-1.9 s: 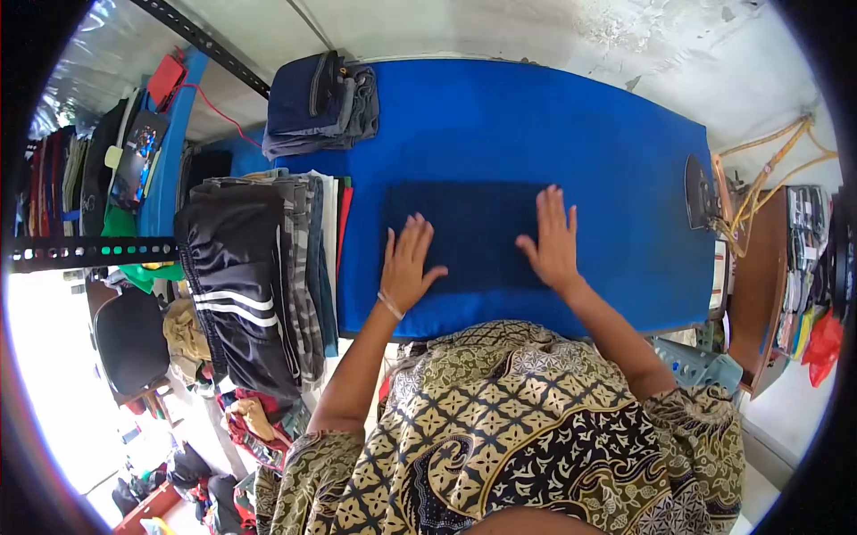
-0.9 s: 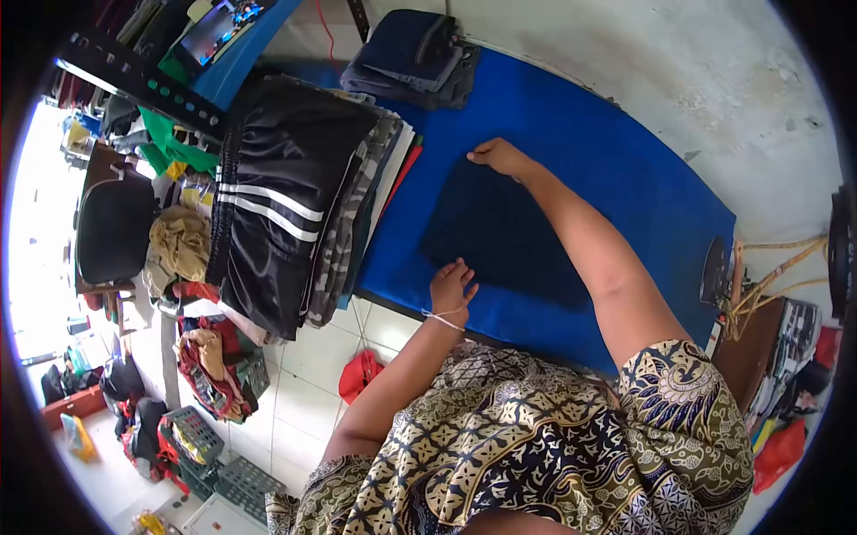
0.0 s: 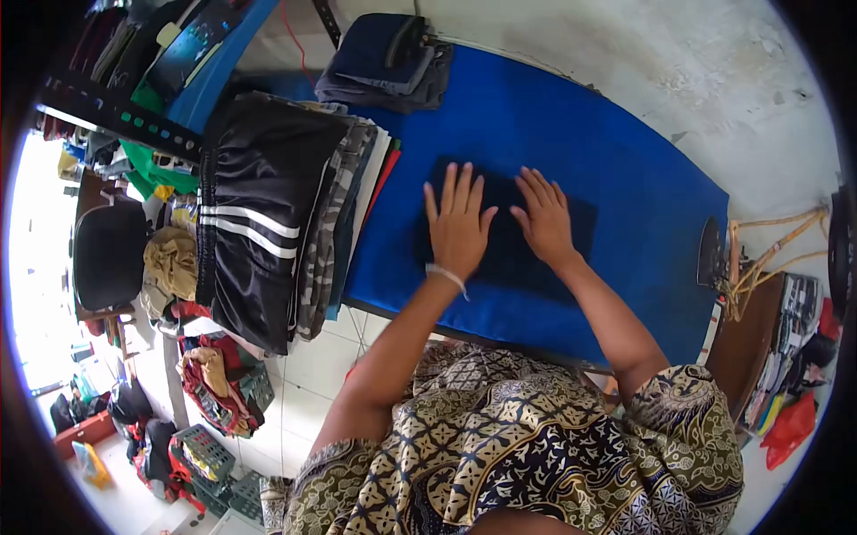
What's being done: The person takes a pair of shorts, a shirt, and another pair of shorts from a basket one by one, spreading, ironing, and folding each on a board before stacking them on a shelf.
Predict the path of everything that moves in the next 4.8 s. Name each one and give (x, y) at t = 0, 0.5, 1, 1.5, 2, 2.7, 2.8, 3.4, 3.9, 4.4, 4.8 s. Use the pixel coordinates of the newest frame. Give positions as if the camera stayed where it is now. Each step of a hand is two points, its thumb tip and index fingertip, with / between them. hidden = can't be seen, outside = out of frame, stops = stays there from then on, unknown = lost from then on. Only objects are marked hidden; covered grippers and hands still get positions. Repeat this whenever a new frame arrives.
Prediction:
navy T-shirt with white logo: (506, 237) (511, 234) (663, 197) (625, 236) (621, 240) (621, 240) (621, 240) (621, 240) (621, 240) (595, 273) (272, 325)
steam iron with wooden handle: (715, 254) (715, 254) (715, 254) (716, 252) (662, 218) (637, 170) (629, 199) (651, 269) (691, 207) (702, 221) (702, 221)
left hand: (484, 207)/(467, 181) (481, 260)/(478, 219) (642, 146)/(639, 158) (623, 184)/(619, 160) (583, 274)/(576, 264) (558, 303)/(552, 282) (516, 297)/(508, 279) (496, 244)/(490, 233) (591, 299)/(588, 308) (581, 320)/(570, 310) (246, 421)/(230, 363)
right hand: (519, 204)/(525, 180) (578, 264)/(605, 250) (695, 283)/(691, 264) (721, 256)/(741, 243) (687, 214)/(687, 221) (645, 158)/(647, 166) (641, 191)/(645, 199) (664, 270)/(664, 282) (701, 201)/(701, 207) (653, 215)/(640, 215) (374, 145)/(370, 140)

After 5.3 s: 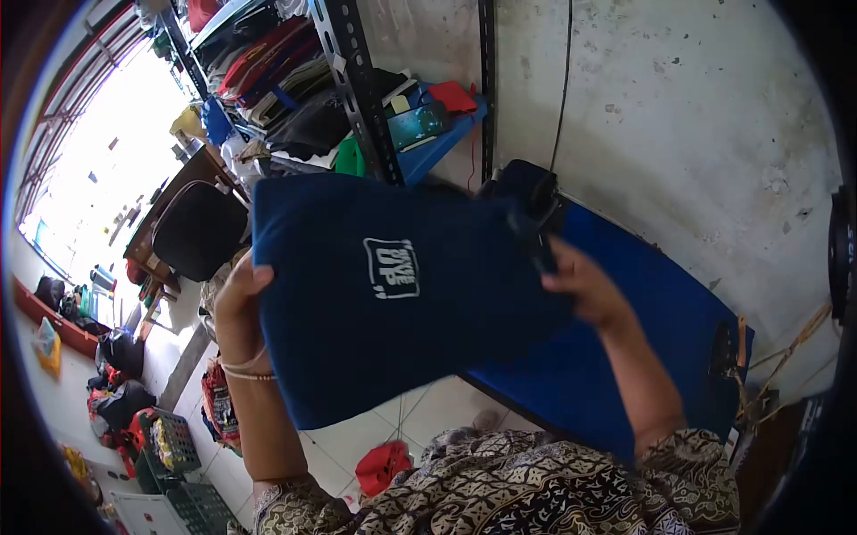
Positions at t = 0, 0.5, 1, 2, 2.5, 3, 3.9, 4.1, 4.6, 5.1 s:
navy T-shirt with white logo: (408, 288) (447, 265) stops
blue shorts with white stripes: hidden hidden outside outside hidden (757, 483) (653, 316) (639, 316) (705, 309) (644, 335)
left hand: (272, 277)/(296, 239) (500, 436)/(518, 413) (584, 502)/(586, 508) (643, 523)/(643, 522) unknown
right hand: (549, 278)/(520, 250) (551, 273)/(563, 251) (620, 498)/(626, 497) outside unknown

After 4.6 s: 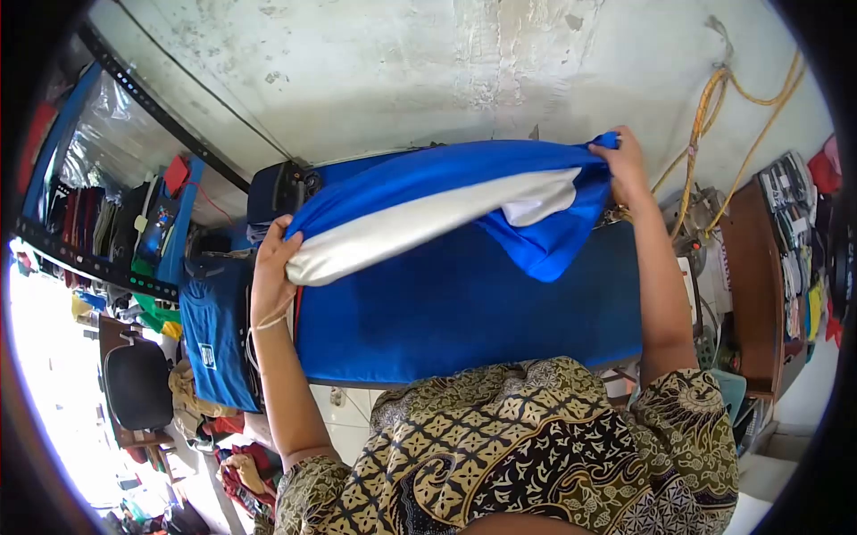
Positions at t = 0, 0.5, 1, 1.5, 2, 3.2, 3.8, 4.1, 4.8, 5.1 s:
blue shorts with white stripes: (469, 198) (439, 257) (376, 165) (420, 177) (427, 191) (456, 254) (470, 262) (441, 254) (368, 108) (419, 219)
left hand: (306, 236)/(304, 219) (348, 314)/(340, 281) (112, 150)/(91, 81) (179, 42)/(175, 23) (240, 295)/(224, 254) (327, 330)/(319, 310) (459, 232)/(462, 209) (351, 212)/(335, 213) (197, 151)/(191, 143) (251, 268)/(253, 256)
right hand: (591, 149)/(604, 139) (534, 257)/(545, 259) (744, 47)/(727, 33) (682, 0)/outside (664, 193)/(668, 151) (612, 271)/(615, 247) (545, 212)/(544, 205) (546, 204)/(545, 187) (547, 29)/(542, 13) (620, 215)/(606, 196)

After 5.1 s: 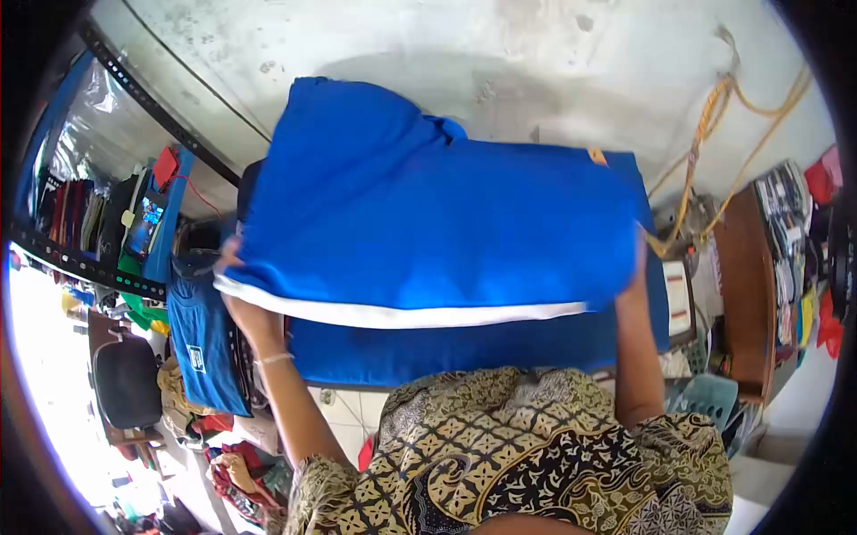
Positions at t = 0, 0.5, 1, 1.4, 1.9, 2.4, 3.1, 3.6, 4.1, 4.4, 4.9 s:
steam iron with wooden handle: (599, 158) (599, 158) (599, 158) (599, 158) (599, 158) (599, 158) (589, 191) (534, 269) (594, 253) (614, 242) (614, 242)
blue shorts with white stripes: (422, 221) (448, 273) (451, 298) (414, 118) (446, 273) (447, 270) (446, 271) (428, 277) (420, 262) (405, 247) (396, 238)
left hand: (241, 270)/(244, 257) (361, 333)/(347, 329) (338, 346)/(330, 330) (178, 169)/(182, 152) (352, 354)/(339, 344) (406, 329)/(387, 310) (403, 326)/(387, 308) (373, 344)/(356, 326) (346, 307)/(344, 298) (334, 215)/(338, 204) (298, 200)/(301, 190)
right hand: (626, 221)/(611, 201) (554, 325)/(557, 319) (635, 294)/(635, 291) (699, 111)/(697, 115) (595, 299)/(596, 287) (523, 243)/(523, 236) (589, 181)/(597, 165) (554, 260)/(565, 256) (602, 243)/(609, 249) (489, 234)/(486, 206) (419, 301)/(419, 289)

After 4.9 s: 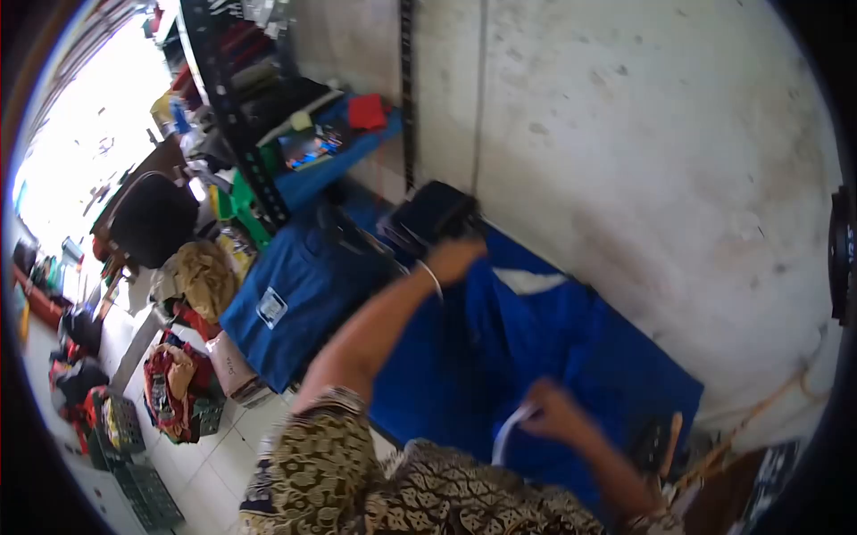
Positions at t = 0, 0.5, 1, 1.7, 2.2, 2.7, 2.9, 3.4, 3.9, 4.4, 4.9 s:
steam iron with wooden handle: (656, 448) (656, 448) (656, 448) (656, 448) (656, 448) (656, 448) (656, 448) (656, 448) (656, 448) (649, 445) (528, 420)
blue shorts with white stripes: (529, 354) (726, 233) (704, 342) (667, 365) (517, 391) (596, 343) (655, 300) (534, 380) (533, 390) (516, 376) (516, 376)
left hand: (476, 260)/(483, 254) outside outside (622, 410)/(636, 371) (395, 403)/(389, 396) (480, 231)/(479, 231) (523, 187)/(510, 177) (419, 391)/(413, 374) (574, 379)/(589, 364) (497, 373)/(503, 347) (419, 416)/(423, 392)

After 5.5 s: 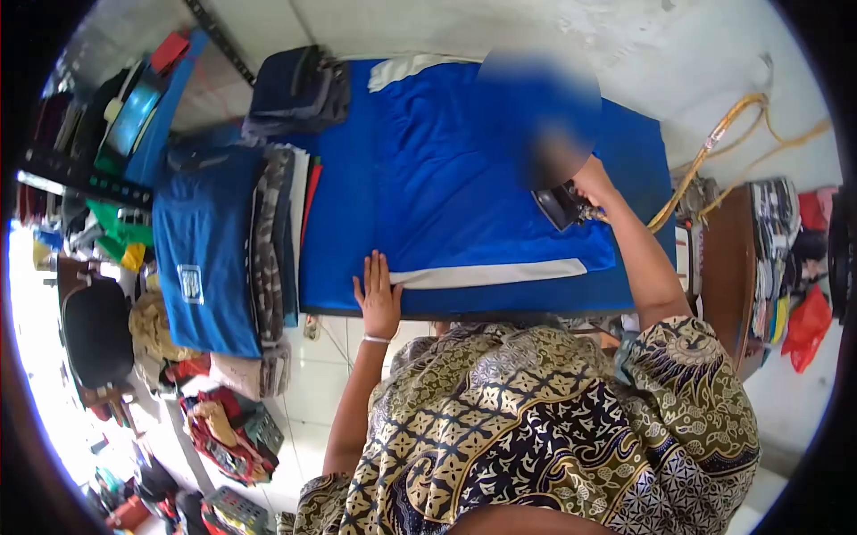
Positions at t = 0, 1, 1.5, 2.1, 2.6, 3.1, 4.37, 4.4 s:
steam iron with wooden handle: (562, 194) (649, 189) (649, 189) (649, 189) (649, 189) (649, 189) (478, 215) (467, 219)
blue shorts with white stripes: (469, 187) (483, 171) (525, 160) (526, 210) (521, 201) (531, 202) (517, 245) (517, 245)
left hand: (396, 285)/(382, 257) (392, 94)/(389, 70) (369, 129)/(371, 114) (473, 217)/(472, 198) (520, 134)/(517, 117) (396, 190)/(397, 178) (382, 221)/(366, 195) (382, 223)/(364, 197)
right hand: (559, 177)/(569, 182) (582, 98)/(593, 100) (648, 130)/(647, 116) (607, 205)/(599, 199) (594, 153)/(592, 140) (615, 191)/(613, 178) (483, 213)/(497, 198) (476, 213)/(490, 198)

